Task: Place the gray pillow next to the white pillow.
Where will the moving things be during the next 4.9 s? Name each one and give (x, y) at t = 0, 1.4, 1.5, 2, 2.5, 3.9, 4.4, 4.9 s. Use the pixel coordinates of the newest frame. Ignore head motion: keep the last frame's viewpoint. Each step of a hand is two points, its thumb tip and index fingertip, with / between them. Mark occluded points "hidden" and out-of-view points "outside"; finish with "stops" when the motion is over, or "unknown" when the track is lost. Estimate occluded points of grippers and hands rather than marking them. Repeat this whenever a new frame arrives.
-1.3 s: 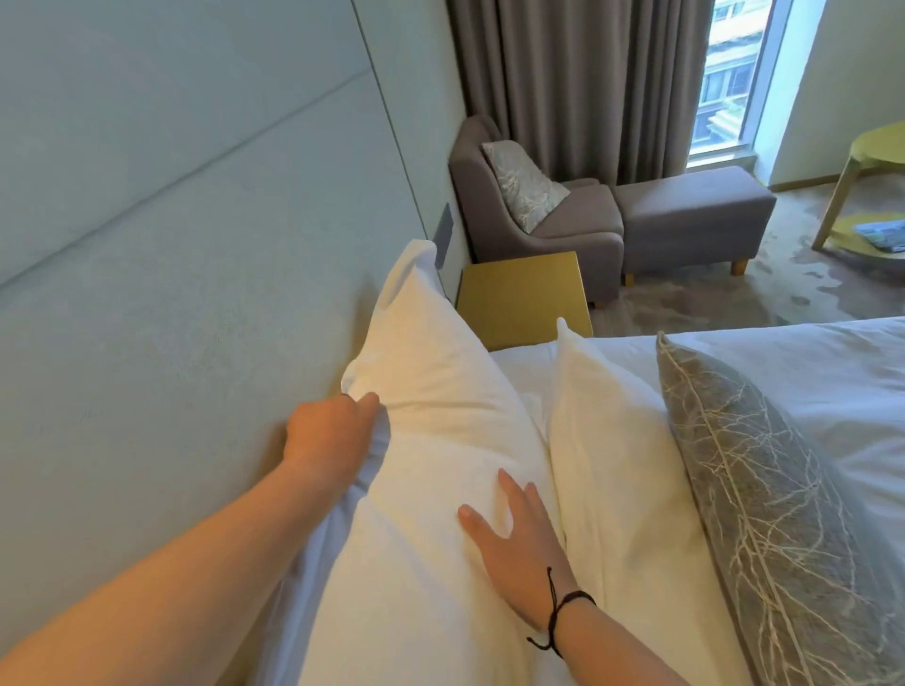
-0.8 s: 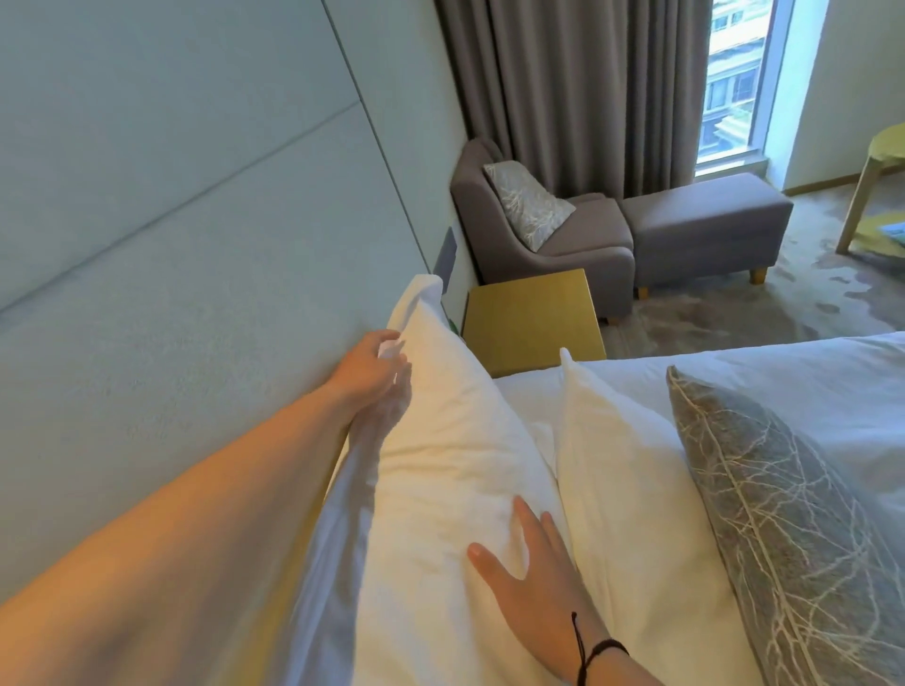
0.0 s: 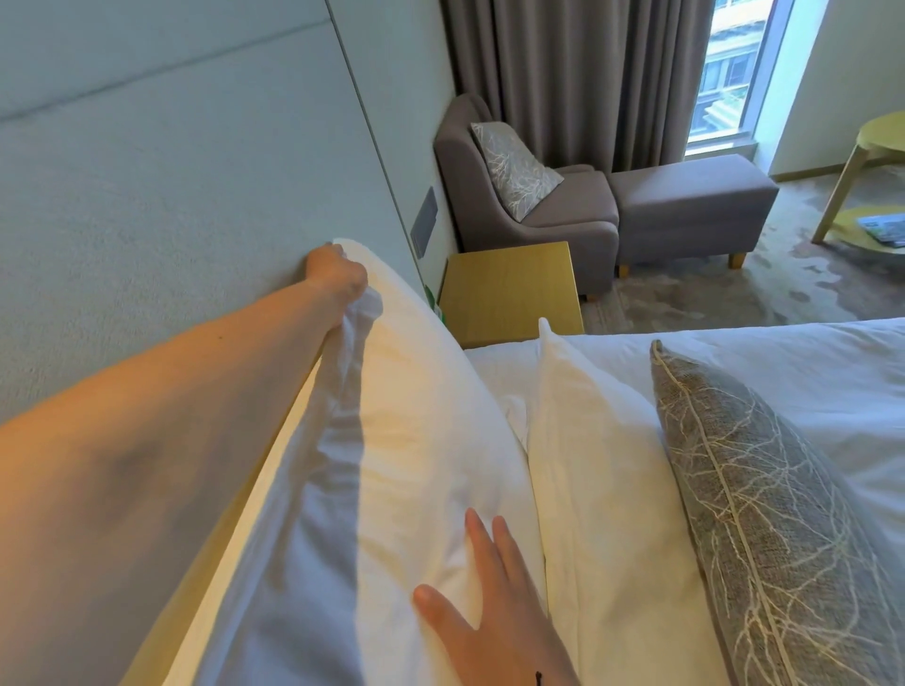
large white pillow: (396, 502) outside outside outside outside stops
smaller white pillow: (615, 523) (615, 523) (615, 523) (615, 523) (615, 523) outside outside outside
left hand: (354, 274)/(339, 254) outside outside unknown
right hand: (417, 584)/(471, 501) outside outside outside outside outside outside outside

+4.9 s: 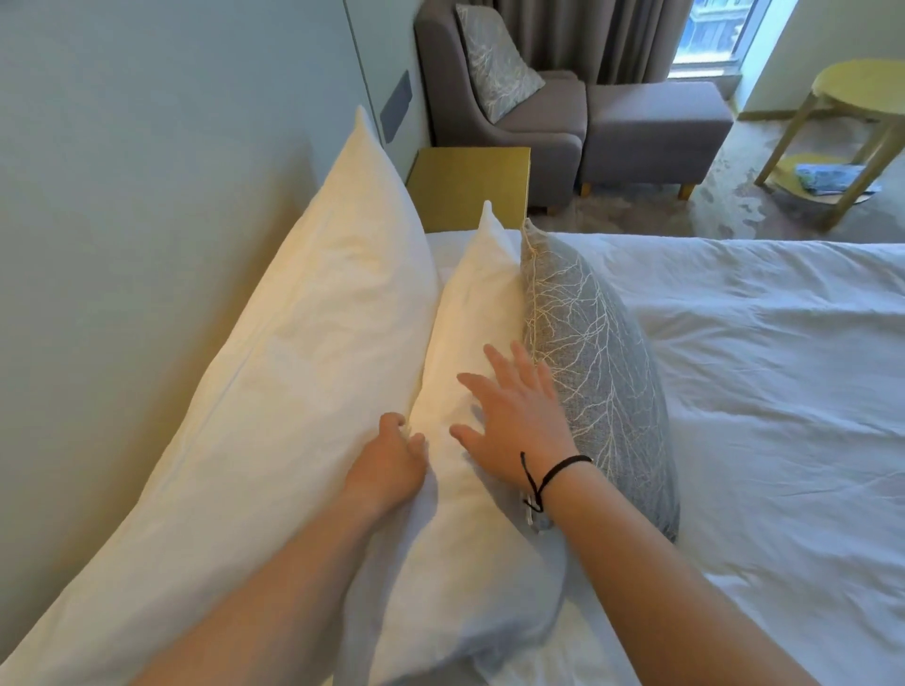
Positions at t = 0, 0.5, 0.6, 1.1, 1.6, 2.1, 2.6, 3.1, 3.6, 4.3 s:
smaller white pillow: (467, 453) (473, 430) (476, 430) (468, 421) (478, 373) (478, 373) (478, 373) (478, 373) (478, 373) (417, 450)
gray branch-patterned pillow: (601, 382) (591, 390) (593, 390) (590, 404) (586, 398) (577, 414) (559, 429) (512, 400) (524, 387) (534, 387)
left hand: (415, 432)/(402, 421) (479, 294)/(461, 287) (476, 279)/(467, 269) (426, 262)/(432, 251) (518, 365)/(486, 335) (556, 394)/(522, 410) (514, 392)/(485, 414) (475, 364)/(448, 390) (526, 483)/(469, 404) (380, 625)/(339, 632)
right hand: (454, 422)/(460, 370) (543, 412)/(549, 345) (548, 411)/(550, 344) (564, 430)/(553, 374) (572, 423)/(583, 423) (566, 409)/(578, 391) (590, 411)/(617, 399) (532, 387)/(553, 382) (541, 412)/(567, 401) (451, 472)/(506, 394)

